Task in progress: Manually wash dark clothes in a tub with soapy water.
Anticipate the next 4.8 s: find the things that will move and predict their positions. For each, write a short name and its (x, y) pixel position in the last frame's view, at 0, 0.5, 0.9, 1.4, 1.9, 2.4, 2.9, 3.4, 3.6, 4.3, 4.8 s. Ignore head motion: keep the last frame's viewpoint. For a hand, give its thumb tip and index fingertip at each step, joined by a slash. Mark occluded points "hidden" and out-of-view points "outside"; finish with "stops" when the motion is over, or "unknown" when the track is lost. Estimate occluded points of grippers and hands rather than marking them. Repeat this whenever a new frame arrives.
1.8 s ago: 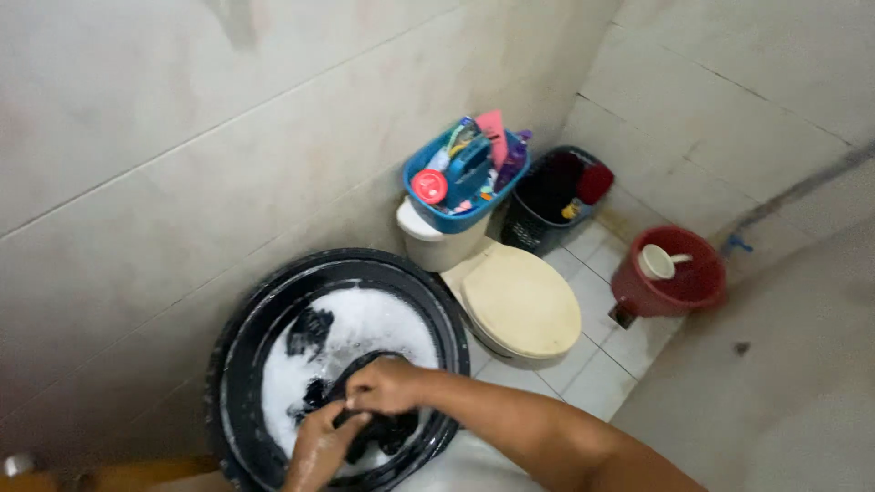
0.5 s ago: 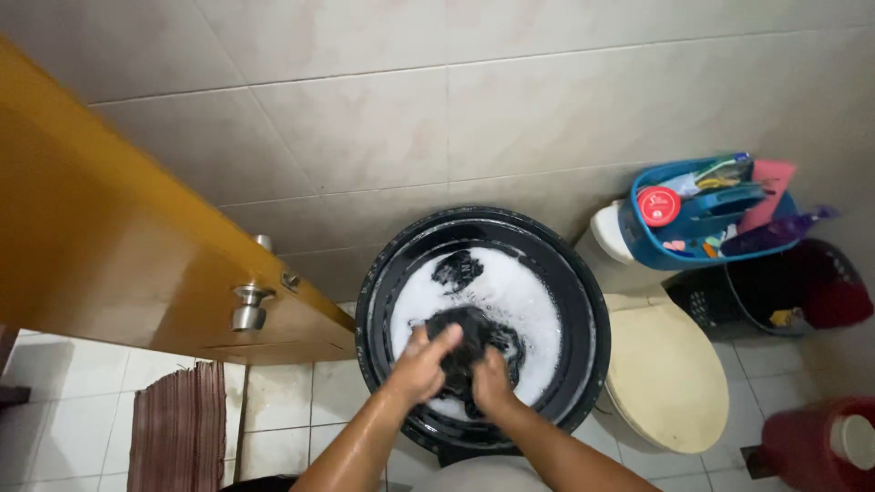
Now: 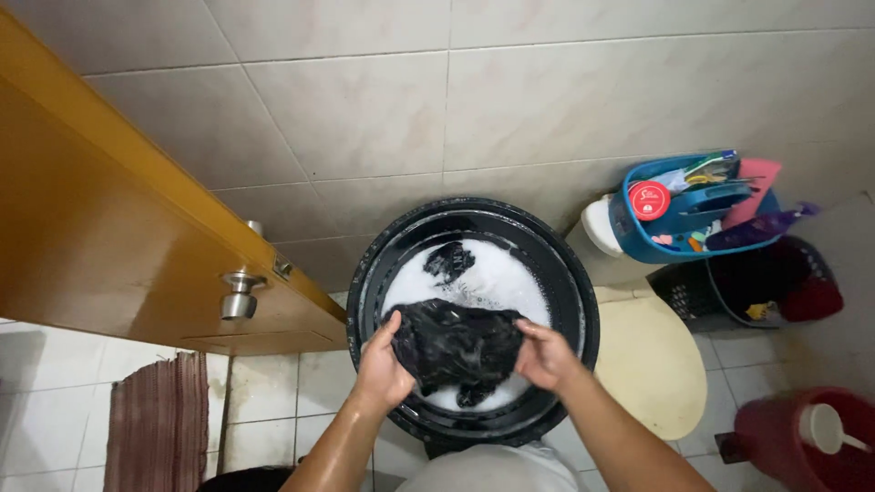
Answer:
wet black garment: (455, 344) (511, 296) (476, 321) (482, 330) (455, 339) (479, 343) (486, 333) (494, 324) (498, 343) (490, 333) (513, 345)
left hand: (400, 316)/(424, 312) (454, 357)/(430, 324) (474, 381)/(461, 381) (487, 363)/(494, 335) (414, 347)/(417, 347) (467, 364)/(480, 345) (459, 347)/(469, 331) (466, 327)/(478, 335) (473, 334)/(471, 341) (480, 336)/(492, 337) (507, 345)/(503, 339)
right hand: (525, 324)/(511, 324) (646, 247)/(609, 216) (531, 259)/(523, 229) (469, 343)/(461, 339) (543, 330)/(538, 324) (498, 358)/(498, 314) (500, 370)/(487, 356) (497, 331)/(500, 322) (520, 341)/(509, 325) (501, 351)/(500, 338) (543, 323)/(529, 328)

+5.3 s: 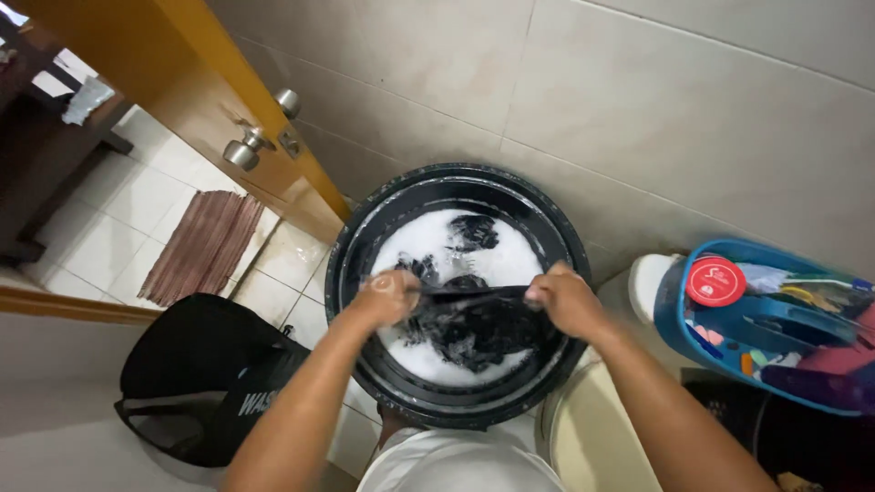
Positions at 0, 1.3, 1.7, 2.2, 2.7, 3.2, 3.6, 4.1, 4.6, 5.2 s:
wet black garment: (476, 325) (459, 307) (445, 325) (428, 303) (449, 310) (446, 301) (422, 298) (420, 305) (426, 334) (447, 317)
left hand: (416, 299)/(413, 292) (434, 280)/(437, 288) (404, 266)/(432, 273) (383, 281)/(391, 279) (426, 291)/(449, 292) (430, 284)/(432, 277) (390, 276)/(398, 270) (408, 279)/(423, 293) (419, 318)/(422, 316) (410, 328)/(406, 331)
right hand: (532, 292)/(535, 295) (456, 333)/(462, 335) (423, 382)/(423, 378) (486, 307)/(474, 279) (412, 334)/(414, 312) (471, 313)/(482, 293) (451, 336)/(460, 301) (361, 322)/(383, 318) (438, 331)/(454, 308) (435, 369)/(454, 366)

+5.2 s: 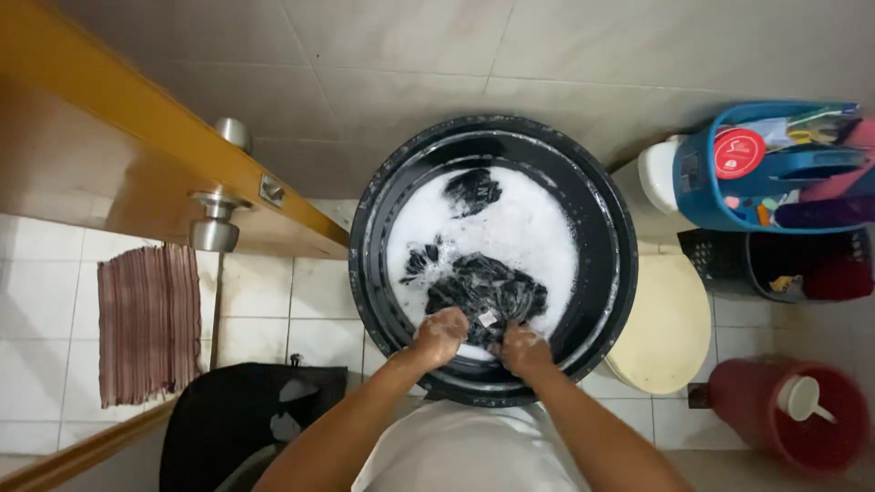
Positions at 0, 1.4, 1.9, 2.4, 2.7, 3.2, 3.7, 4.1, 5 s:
wet black garment: (484, 294) (476, 286) (503, 305) (669, 265) (518, 298) (491, 303) (479, 286) (475, 302) (481, 315)
left hand: (457, 321)/(453, 325) (484, 291)/(494, 306) (499, 312)/(503, 281) (456, 299)/(454, 284) (451, 295)/(460, 280) (463, 253)/(454, 240) (512, 343)/(499, 321) (422, 285)/(413, 282) (482, 322)/(478, 326)
right hand: (496, 346)/(510, 335) (459, 295)/(467, 294) (512, 301)/(509, 299) (714, 220)/(740, 190) (576, 277)/(572, 265) (555, 315)/(563, 303) (520, 286)/(509, 261) (544, 306)/(542, 288) (483, 323)/(484, 321)

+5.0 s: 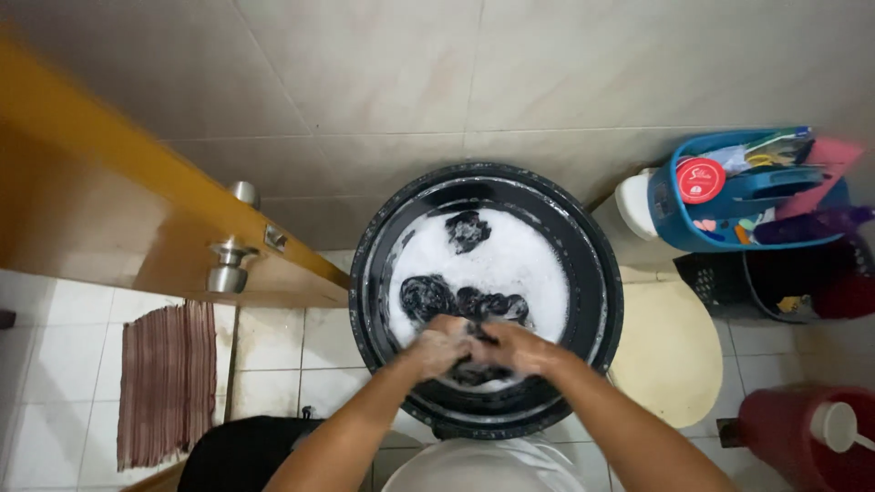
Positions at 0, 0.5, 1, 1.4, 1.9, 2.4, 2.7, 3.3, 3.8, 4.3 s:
wet black garment: (476, 335) (478, 323) (494, 315) (490, 318) (469, 310) (486, 319) (481, 307) (485, 301) (463, 312) (469, 323)
left hand: (478, 342)/(474, 346) (460, 330)/(456, 336) (470, 326)/(475, 326) (467, 318)/(475, 328) (484, 358)/(472, 363) (463, 309)/(472, 312) (462, 305)/(477, 315) (477, 361)/(461, 345) (397, 300)/(396, 299) (461, 307)/(476, 309)
right hand: (476, 341)/(478, 339) (501, 358)/(493, 325) (448, 349)/(451, 337) (466, 325)/(471, 321) (502, 336)/(484, 309) (445, 354)/(444, 345) (467, 292)/(479, 302) (498, 269)/(493, 264) (541, 303)/(521, 300) (443, 319)/(447, 325)

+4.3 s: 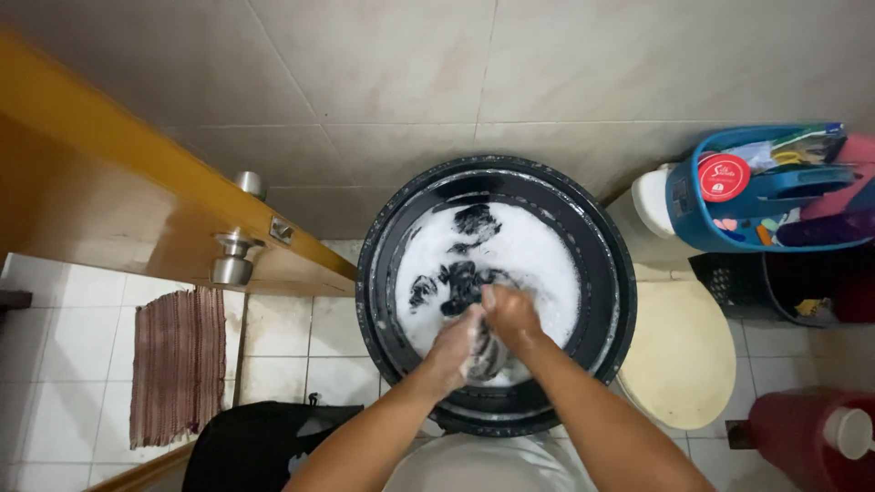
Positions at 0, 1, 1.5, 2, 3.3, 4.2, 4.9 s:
wet black garment: (479, 321) (467, 312) (477, 331) (488, 328) (479, 336) (499, 318) (509, 282)
left hand: (471, 305)/(486, 307) (443, 308)/(440, 306) (485, 345)/(484, 314) (487, 358)/(477, 350) (455, 299)/(471, 305) (514, 297)/(484, 275) (505, 264)/(501, 256)
right hand: (453, 317)/(457, 323) (537, 324)/(522, 304) (471, 313)/(478, 303) (500, 330)/(492, 318) (476, 322)/(472, 321) (566, 320)/(540, 310) (532, 333)/(531, 255)

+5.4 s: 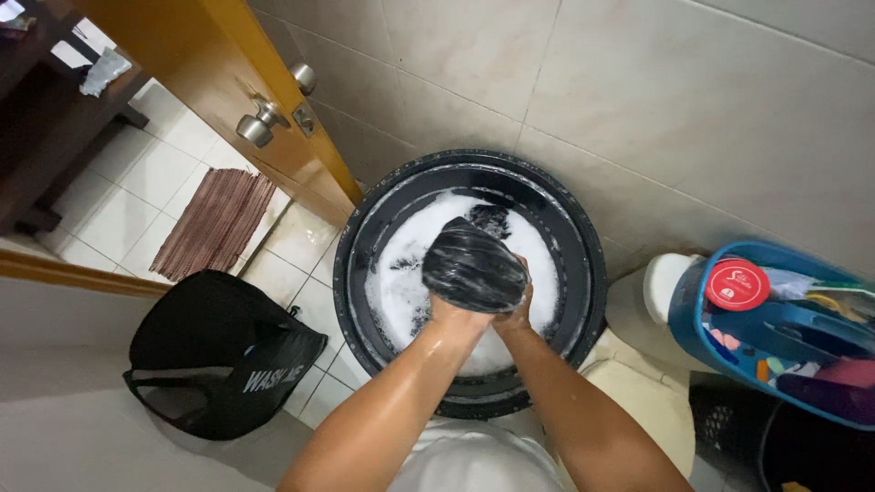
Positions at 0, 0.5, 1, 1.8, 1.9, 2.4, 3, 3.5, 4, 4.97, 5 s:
wet black garment: (473, 268) (492, 248) (501, 270) (508, 265) (510, 265) (489, 275) (501, 294) (518, 297) (509, 303) (334, 315) (324, 318)
left hand: (458, 250)/(468, 250) (430, 275)/(429, 257) (464, 243)/(490, 246) (475, 262)/(472, 257) (487, 270)/(483, 261) (454, 279)/(453, 274) (541, 392)/(540, 382) (568, 373)/(576, 365) (537, 378)/(537, 376) (336, 330)/(331, 314) (322, 330)/(325, 312)
right hand: (519, 262)/(509, 251) (505, 235)/(520, 220) (523, 238)/(509, 230) (534, 244)/(503, 240) (518, 242)/(489, 242) (522, 250)/(488, 254) (485, 277)/(477, 282) (488, 281)/(485, 279) (482, 282)/(480, 279) (323, 287)/(341, 278) (314, 293)/(336, 278)

